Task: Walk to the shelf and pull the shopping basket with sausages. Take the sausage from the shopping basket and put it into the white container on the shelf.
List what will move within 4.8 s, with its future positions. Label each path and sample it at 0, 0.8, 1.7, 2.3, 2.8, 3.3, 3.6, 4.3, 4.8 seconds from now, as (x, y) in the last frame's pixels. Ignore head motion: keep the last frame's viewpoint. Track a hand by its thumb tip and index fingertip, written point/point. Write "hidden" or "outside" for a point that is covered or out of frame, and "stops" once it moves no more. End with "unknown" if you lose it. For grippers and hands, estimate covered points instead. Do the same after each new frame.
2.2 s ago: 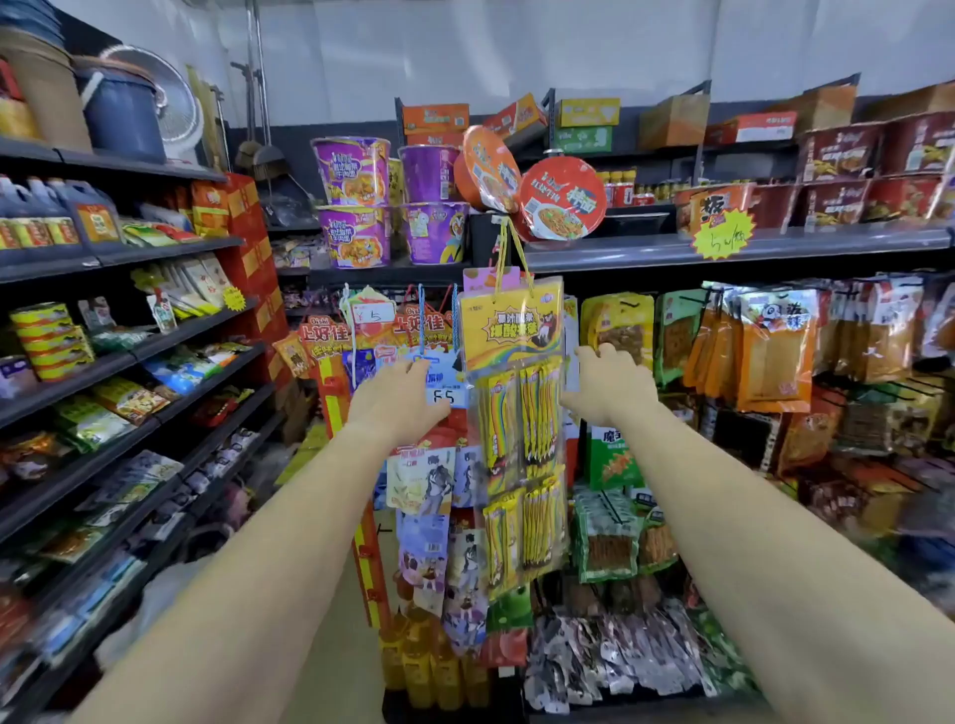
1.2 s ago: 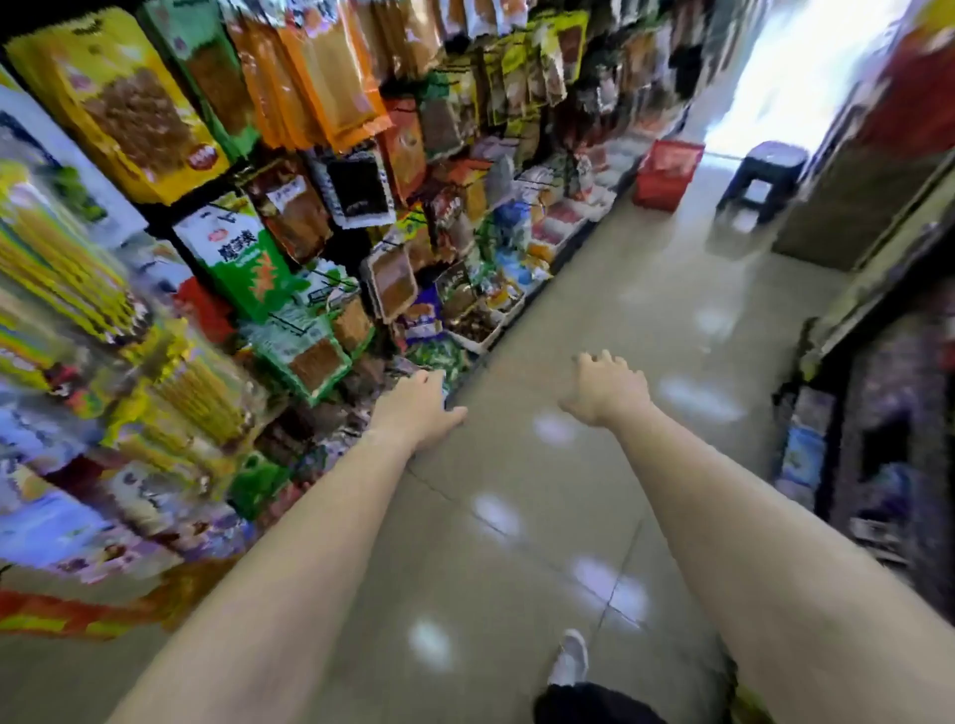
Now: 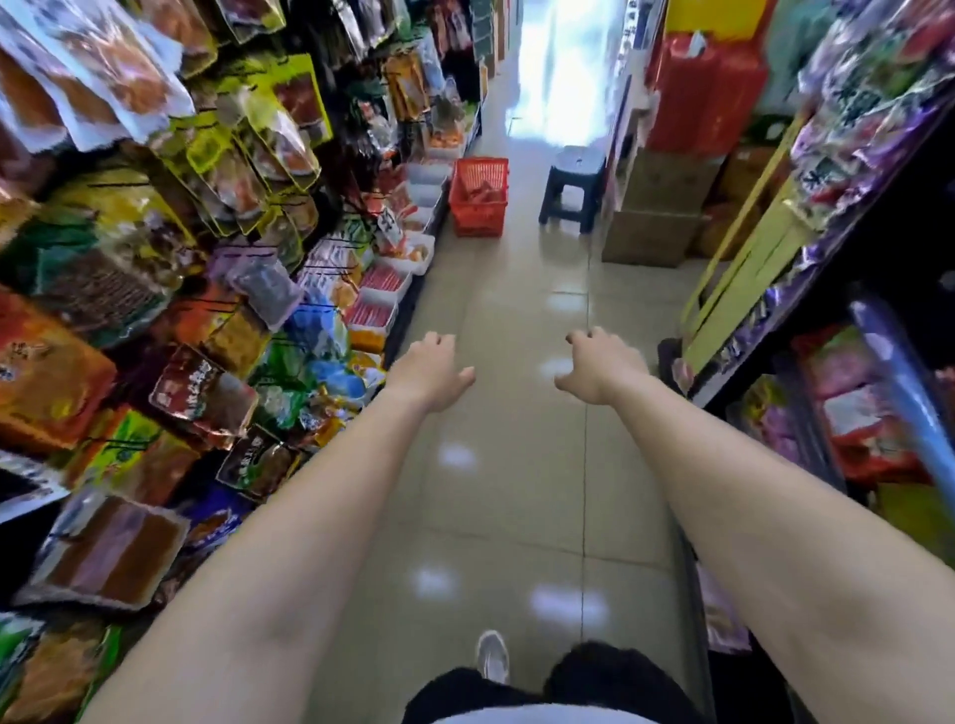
thick red sausage: hidden hidden hidden hidden hidden hidden hidden (479, 180) (473, 200)
thick red sausage with orange label: hidden hidden hidden hidden hidden hidden hidden (480, 174) (475, 193)
left hand: (472, 368)/(448, 342) (527, 144)/(509, 139) (519, 46)/(508, 48) (509, 22)/(498, 25) (477, 18)/(465, 26) (465, 43)/(453, 54) (471, 88)/(464, 99) (485, 175)/(478, 187) (482, 193)/(475, 205)
right hand: (554, 378)/(574, 344) (584, 148)/(596, 137) (556, 50)/(563, 48) (537, 25)/(541, 24) (496, 7)/(494, 5) (470, 41)/(462, 46) (474, 77)/(467, 89) (491, 170)/(480, 174) (486, 189)/(478, 192)

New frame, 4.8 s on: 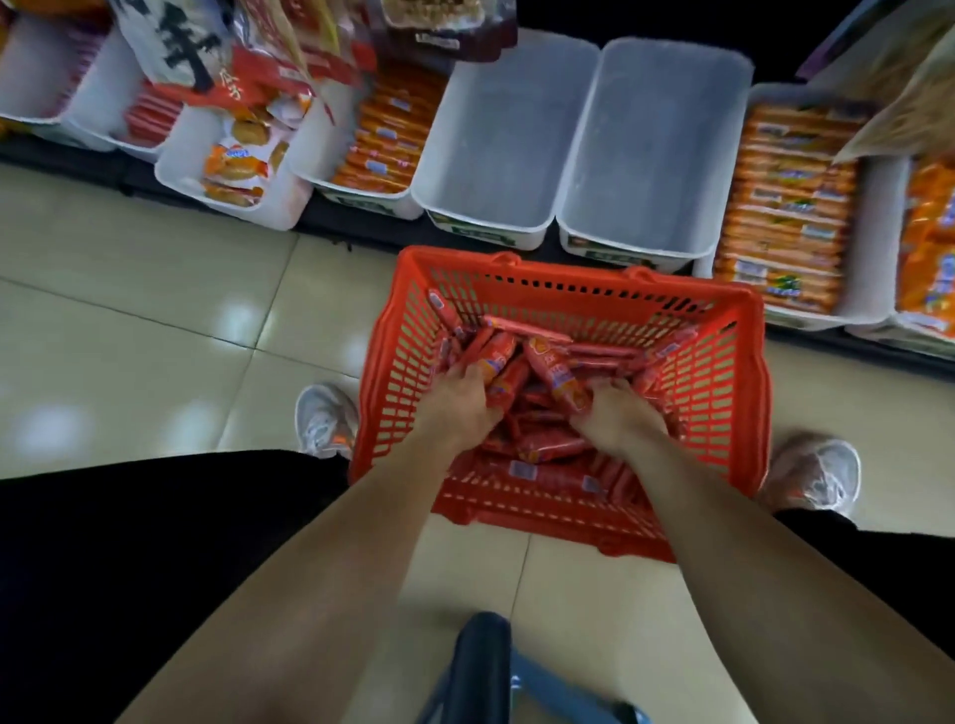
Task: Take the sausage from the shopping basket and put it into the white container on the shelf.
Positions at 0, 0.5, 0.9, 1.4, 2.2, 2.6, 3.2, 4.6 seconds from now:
thick red sausage: (492, 358) (491, 373) (505, 349) (469, 185) (471, 165) stops
thick red sausage with orange label: (557, 375) (553, 384) (569, 384) (577, 253) (514, 157) (539, 175) stops
thick red sausage with printed label: (507, 385) (507, 385) (507, 385) (507, 385) (507, 385) (507, 385) (514, 377) (455, 224)
thick plain red sausage: (552, 445) (552, 445) (552, 445) (552, 445) (552, 445) (552, 445) (547, 445) (585, 177)
left hand: (509, 396)/(476, 368) (518, 409)/(465, 375) (491, 386)/(476, 343) (467, 223)/(440, 190) (422, 182)/(416, 173) (486, 336)/(475, 336) (532, 405)/(496, 379) (417, 236)/(433, 216)
right hand: (568, 422)/(588, 392) (544, 407)/(579, 395) (557, 418)/(584, 404) (568, 294)/(595, 241) (493, 197)/(497, 185) (601, 334)/(589, 326) (573, 448)/(546, 419) (563, 204)/(597, 168)

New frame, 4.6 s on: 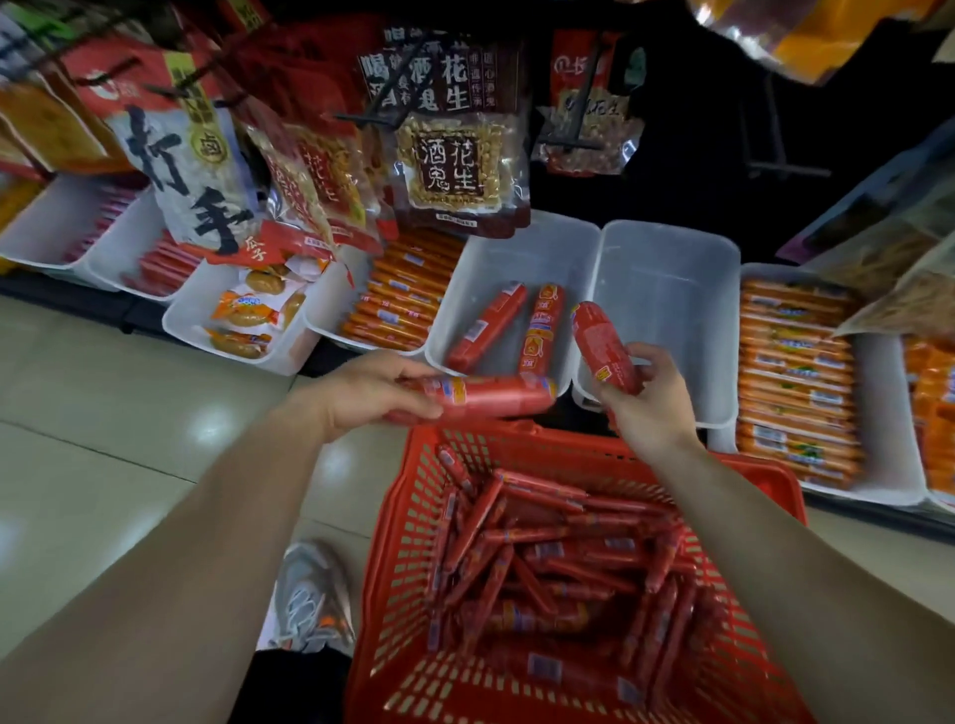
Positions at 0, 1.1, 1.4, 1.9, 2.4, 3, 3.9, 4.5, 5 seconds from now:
thick red sausage with printed label: (477, 397) (529, 329) stops
thick plain red sausage: (604, 351) (506, 357) stops
bunch of thin red sausages: hidden hidden hidden hidden hidden (489, 578) (545, 558) (524, 533) (553, 419)
bunch of thin red sausages: hidden hidden hidden hidden hidden (524, 513) (600, 536) (611, 536) (699, 429)
left hand: (442, 419)/(455, 390) (469, 417)/(466, 400) (505, 546)/(495, 532) (513, 592)/(476, 510) (497, 585)/(460, 511) (502, 589)/(469, 540) (561, 619)/(524, 565) (543, 590)/(526, 538) (577, 462)/(560, 416)
right hand: (588, 381)/(620, 349) (579, 435)/(584, 407) (627, 562)/(621, 533) (603, 595)/(618, 538) (532, 548)/(548, 478) (528, 552)/(541, 502) (598, 568)/(626, 554) (615, 591)/(634, 551) (703, 488)/(732, 443)

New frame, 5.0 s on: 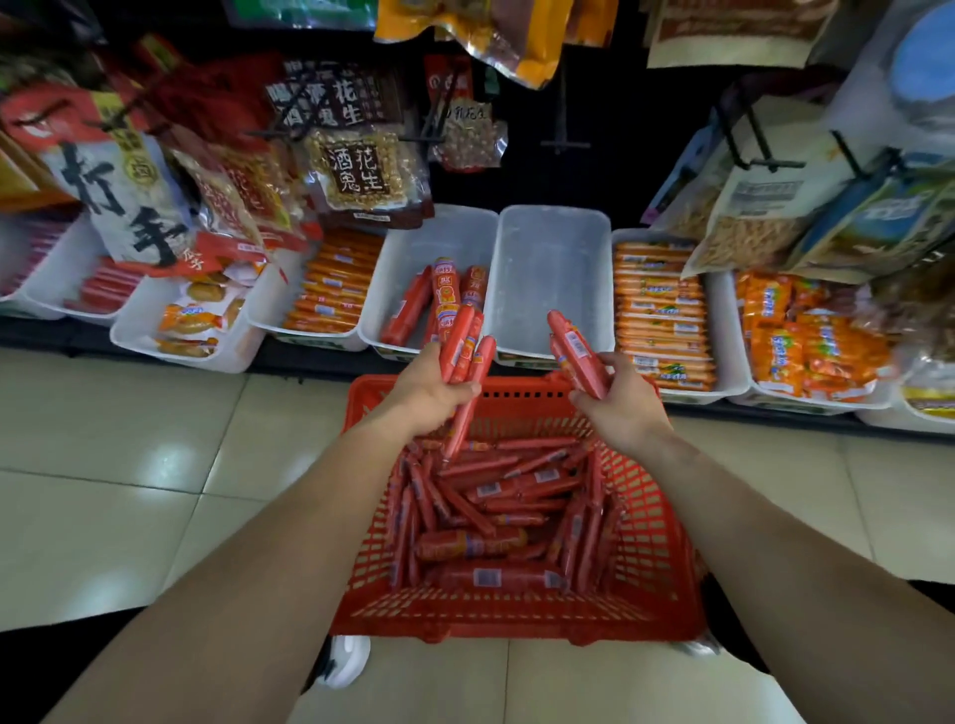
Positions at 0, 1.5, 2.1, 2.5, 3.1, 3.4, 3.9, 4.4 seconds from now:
bunch of thin red sausages: (466, 366) (537, 323) stops
bunch of thin red sausages: (577, 357) (550, 341) stops
handful of thin red sausages: hidden hidden hidden (429, 482) (431, 489) (434, 489) (446, 476) (452, 496)
left hand: (477, 386)/(463, 355) (527, 325)/(528, 303) (447, 520)/(425, 481) (444, 499)/(403, 475) (441, 507)/(413, 490) (446, 518)/(423, 496) (458, 502)/(434, 465) (468, 534)/(453, 496)
right hand: (573, 392)/(595, 358) (613, 338)/(607, 326) (518, 514)/(518, 484) (504, 516)/(517, 488) (456, 519)/(471, 499) (472, 539)/(481, 524) (505, 522)/(503, 501) (561, 511)/(538, 471)

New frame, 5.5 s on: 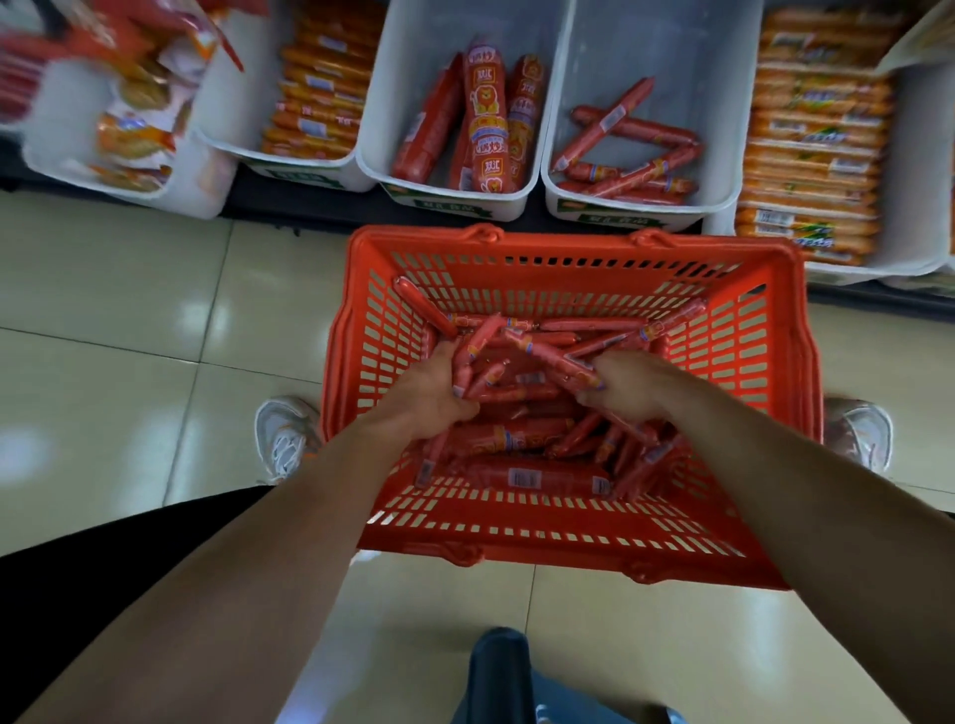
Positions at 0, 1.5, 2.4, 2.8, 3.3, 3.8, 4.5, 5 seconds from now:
handful of thin red sausages: (466, 373) (455, 112) (651, 133) (628, 150) (614, 147) (603, 157) (633, 120) (633, 120)
handful of thin red sausages: (575, 373) (577, 118) (641, 172) stops
left hand: (479, 409)/(466, 356) (498, 151)/(468, 86) (653, 170)/(652, 125) (594, 139)/(607, 131) (588, 76)/(612, 74) (543, 107)/(554, 100) (508, 339)/(509, 331) (515, 437)/(492, 409)
right hand: (577, 398)/(600, 398) (578, 130)/(579, 64) (754, 124)/(766, 78) (674, 152)/(676, 145) (633, 96)/(633, 43) (620, 125)/(632, 110) (644, 340)/(626, 332) (585, 397)/(581, 352)

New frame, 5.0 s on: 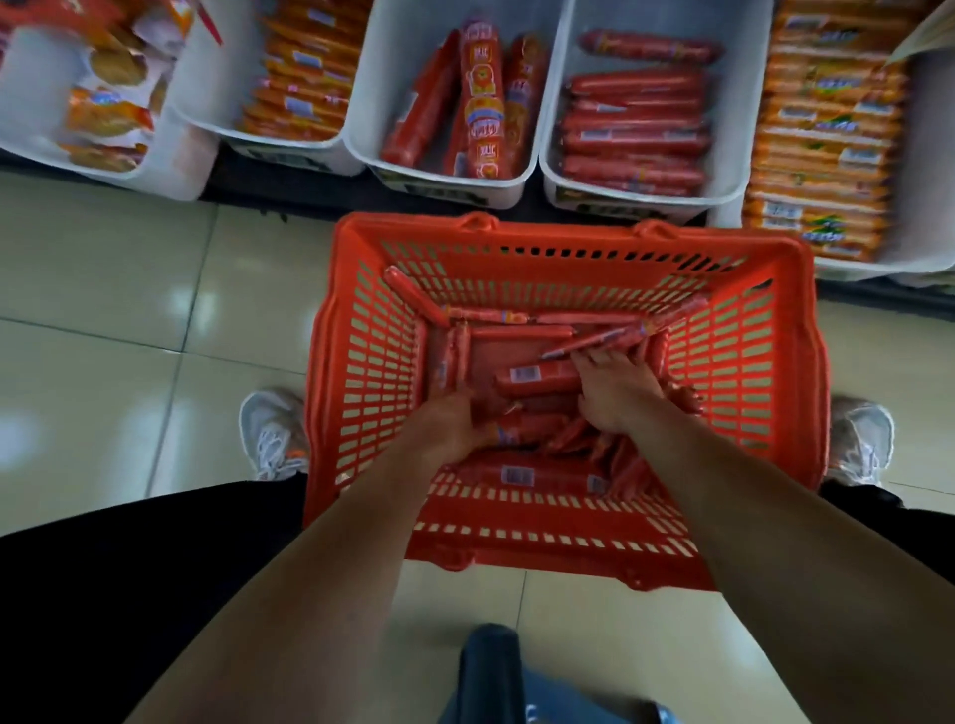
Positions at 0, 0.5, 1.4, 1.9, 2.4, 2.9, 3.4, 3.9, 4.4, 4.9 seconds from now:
thick red sausage with orange print: (510, 431) (502, 424) (409, 105) (445, 83) (429, 78) stops
thick red sausage with barcode: (540, 378) (547, 370) (595, 133) (522, 41) (518, 97) stops
thick red sausage with orange and blue label: (530, 476) (530, 476) (530, 476) (530, 476) (530, 476) (530, 476) (536, 414) (492, 421) (458, 348) (408, 100)
small bunch of thin red sausages: hidden hidden hidden hidden (605, 434) (605, 434) (593, 415) (569, 402) (610, 323) (626, 110)
left hand: (509, 435)/(486, 405) (515, 426)/(478, 415) (393, 146)/(364, 158) (411, 140)/(408, 123) (415, 172)/(417, 146) (506, 382)/(498, 359) (525, 430)/(518, 387) (493, 444)/(476, 406) (471, 374)/(455, 340) (425, 157)/(392, 106)
right hand: (581, 393)/(578, 347) (562, 404)/(583, 361) (582, 198)/(624, 174) (514, 87)/(537, 30) (533, 159)/(550, 123) (669, 380)/(656, 354) (579, 440)/(618, 410) (570, 441)/(589, 416) (609, 381)/(620, 345) (641, 173)/(652, 96)

